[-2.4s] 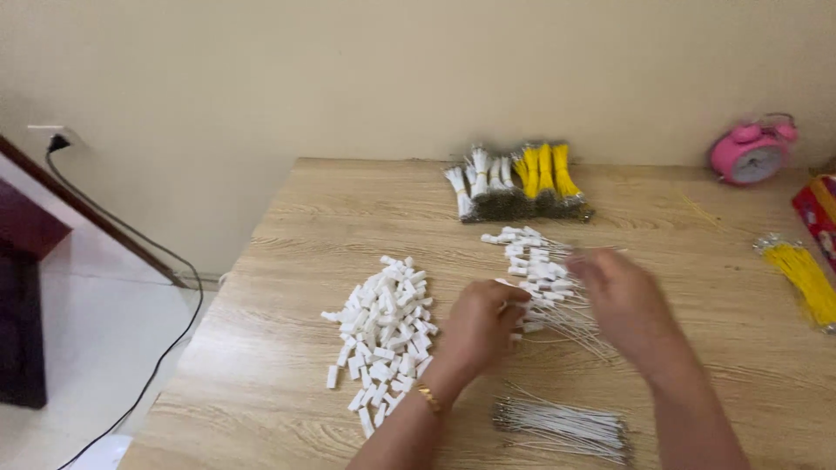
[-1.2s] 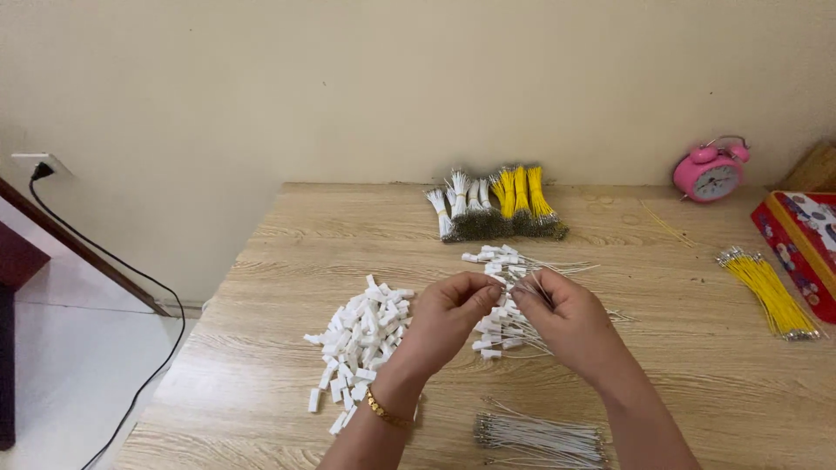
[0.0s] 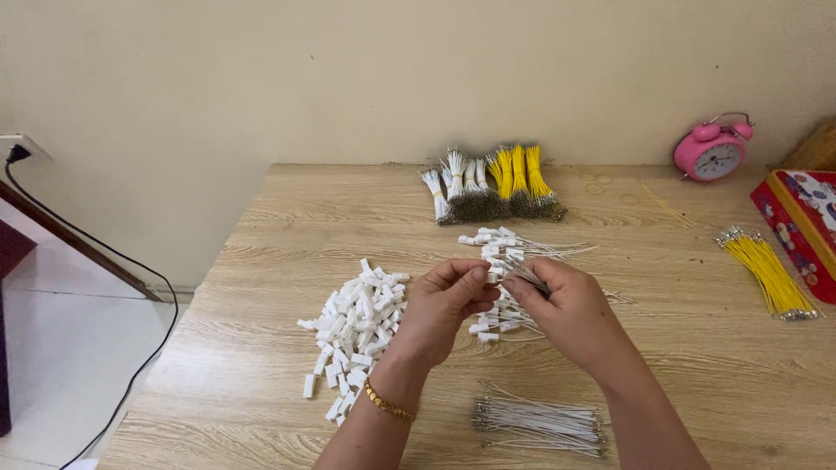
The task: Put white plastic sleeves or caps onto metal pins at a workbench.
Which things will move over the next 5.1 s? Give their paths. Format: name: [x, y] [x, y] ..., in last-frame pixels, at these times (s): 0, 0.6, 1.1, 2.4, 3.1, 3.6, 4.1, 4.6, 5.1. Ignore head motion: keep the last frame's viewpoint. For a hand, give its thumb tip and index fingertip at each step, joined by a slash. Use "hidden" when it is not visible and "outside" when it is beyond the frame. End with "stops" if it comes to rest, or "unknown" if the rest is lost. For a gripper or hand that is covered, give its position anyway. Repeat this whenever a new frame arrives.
bunch of white wires with metal pins: [528, 275] [515, 279] [587, 238] [540, 265] [536, 267] [534, 264] [524, 272] [526, 275] [516, 280]
white plastic sleeve: hidden hidden hidden [506, 272] [485, 264] [491, 266] [494, 272] stops
left hand: [479, 270]/[484, 268] [485, 274]/[488, 271] [431, 281]/[424, 270] [495, 266]/[499, 262] [474, 266]/[474, 251] [480, 271]/[479, 254] [484, 274]/[486, 261] stops
right hand: [515, 288]/[514, 294] [509, 292]/[504, 295] [578, 246]/[576, 249] [522, 276]/[519, 271] [522, 276]/[520, 286] [524, 273]/[518, 282] [514, 283]/[514, 292] [516, 287]/[514, 291] [510, 289]/[509, 290]

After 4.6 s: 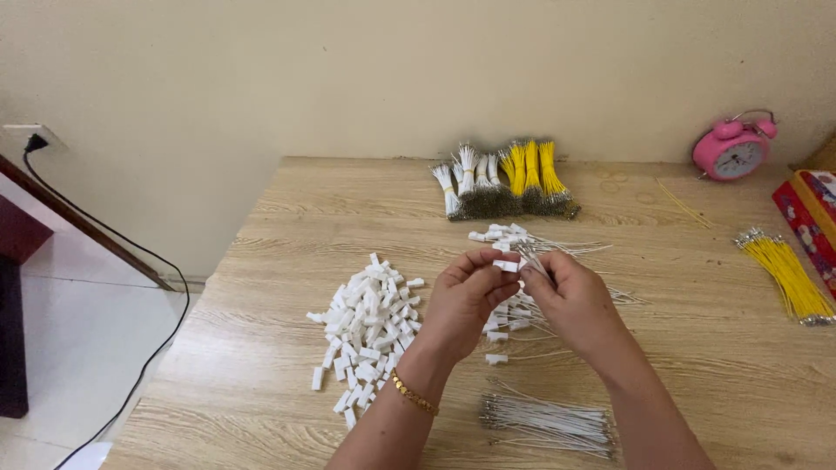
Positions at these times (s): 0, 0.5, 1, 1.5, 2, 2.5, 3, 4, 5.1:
bunch of white wires with metal pins: [538, 266] [528, 271] [539, 273] [536, 289] [555, 261] [587, 230] [570, 245] [550, 258] [540, 268]
white plastic sleeve: [506, 265] [506, 267] [513, 270] [509, 287] hidden hidden hidden hidden hidden
left hand: [498, 268]/[497, 254] [495, 262]/[493, 257] [498, 267]/[496, 261] [499, 284]/[496, 276] [510, 279]/[506, 272] [456, 260]/[462, 255] [441, 261]/[443, 256] [477, 249]/[487, 242] [481, 255]/[482, 243]
right hand: [528, 278]/[526, 282] [521, 280]/[520, 281] [529, 284]/[530, 290] [526, 300]/[525, 303] [552, 263]/[550, 280] [582, 230]/[576, 236] [554, 251]/[554, 250] [527, 265]/[524, 264] [519, 279]/[527, 281]

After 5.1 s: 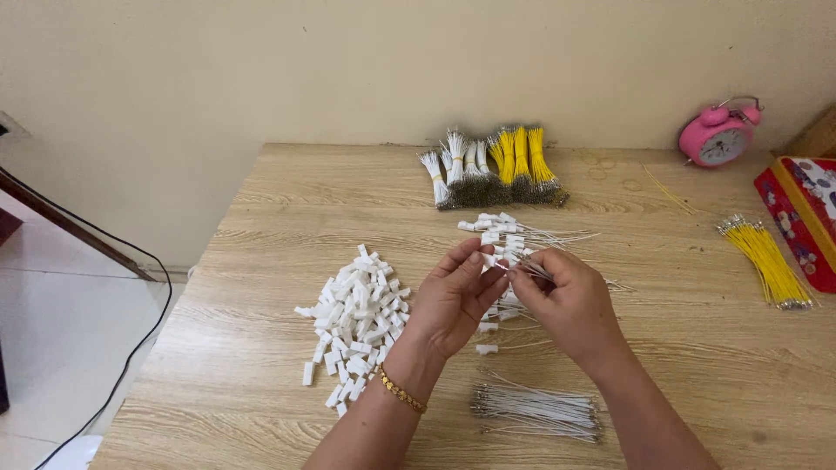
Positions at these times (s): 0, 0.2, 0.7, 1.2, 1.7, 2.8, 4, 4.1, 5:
left hand: [473, 255]/[474, 242] [479, 259]/[479, 248] [487, 262]/[482, 255] [452, 288]/[442, 257] [433, 276]/[428, 269] [479, 251]/[490, 248] [503, 267]/[497, 264] [497, 277]/[484, 260] [508, 276]/[505, 267]
right hand: [511, 280]/[519, 282] [510, 280]/[515, 280] [515, 279]/[514, 281] [522, 285]/[517, 289] [533, 271]/[530, 273] [523, 284]/[524, 278] [527, 283]/[526, 289] [538, 277]/[531, 281] [516, 283]/[515, 277]

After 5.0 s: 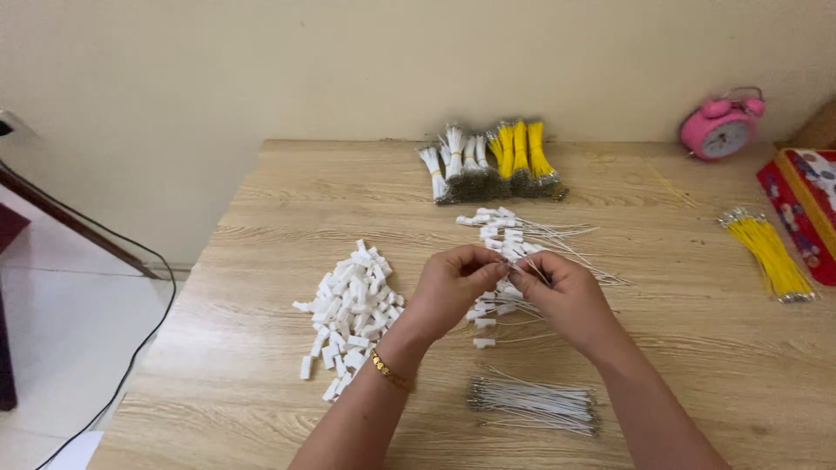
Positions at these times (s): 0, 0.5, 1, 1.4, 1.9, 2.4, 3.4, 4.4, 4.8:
bunch of white wires with metal pins: [533, 270] [544, 263] [542, 268] [540, 266] [539, 268] [533, 268] [597, 229] [528, 247] [535, 247]
pile of white plastic sleeves: [351, 311] [351, 311] [351, 311] [351, 311] [351, 311] [351, 311] [351, 311] [364, 328] [367, 286]
left hand: [506, 271]/[504, 263] [497, 265]/[494, 247] [482, 259]/[488, 246] [477, 250]/[487, 248] [481, 263]/[484, 248] [488, 269]/[489, 254] [492, 285]/[502, 268] [425, 416]/[369, 328] [426, 317]/[386, 260]
right hand: [515, 278]/[514, 273] [522, 274]/[518, 269] [526, 278]/[519, 273] [521, 277]/[520, 273] [520, 280]/[522, 278] [516, 277]/[516, 277] [584, 229]/[568, 232] [519, 254]/[513, 247] [529, 258]/[522, 250]

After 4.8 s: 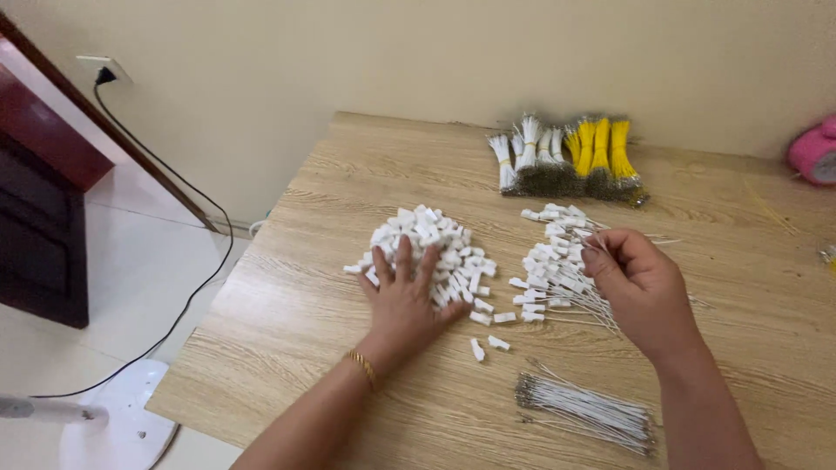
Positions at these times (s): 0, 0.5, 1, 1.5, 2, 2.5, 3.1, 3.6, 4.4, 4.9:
bunch of white wires with metal pins: [600, 247] [612, 244] [598, 247] [605, 246] [600, 247] [594, 251] [583, 243] [610, 226] [607, 246] [600, 242]
pile of white plastic sleeves: [428, 257] [414, 244] stops
white plastic sleeve: hidden [495, 212] [495, 212] [495, 212] [495, 212] [495, 212] hidden hidden [552, 245] [548, 228]
left hand: [471, 302]/[437, 240] [513, 322]/[504, 304] [542, 255]/[548, 233] [533, 230]/[541, 218] [538, 231]/[545, 228] [536, 231]/[540, 231] [521, 204]/[519, 196] [488, 214]/[484, 211] [543, 225]/[545, 218] [531, 217]/[536, 213]
right hand: [591, 257]/[584, 248] [609, 240]/[596, 253] [575, 256]/[575, 252] [579, 249]/[573, 241] [570, 255]/[574, 250] [571, 255]/[572, 256] [575, 255]/[569, 253] [601, 238]/[596, 234] [575, 256]/[578, 247] [578, 251]/[575, 241]

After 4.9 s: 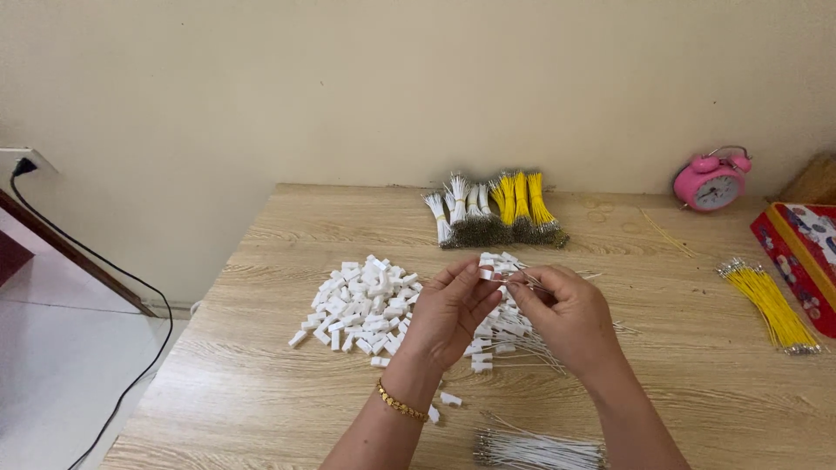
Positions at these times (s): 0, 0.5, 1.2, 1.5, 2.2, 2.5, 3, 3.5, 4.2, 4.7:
bunch of white wires with metal pins: [532, 282] [524, 286] [520, 286] [519, 288] [529, 282] [534, 288] [531, 288] [537, 286] [534, 287] [521, 295]
white plastic sleeve: [446, 330] [446, 330] [446, 330] [446, 330] [446, 330] [454, 313] [470, 283] [481, 278] [486, 281] [492, 289]
left hand: [471, 266]/[475, 262] [481, 272]/[478, 272] [486, 274]/[481, 278] [472, 285]/[467, 268] [439, 331]/[438, 306] [457, 332]/[448, 320] [472, 298]/[472, 279] [487, 287]/[484, 266] [488, 289]/[488, 269] [497, 298]/[496, 278]
right hand: [514, 293]/[511, 283] [510, 295]/[509, 289] [507, 294]/[510, 295] [518, 298]/[516, 301] [523, 295]/[520, 288] [523, 296]/[517, 293] [517, 299]/[513, 289] [518, 298]/[516, 291] [515, 294]/[512, 293] [514, 299]/[510, 303]

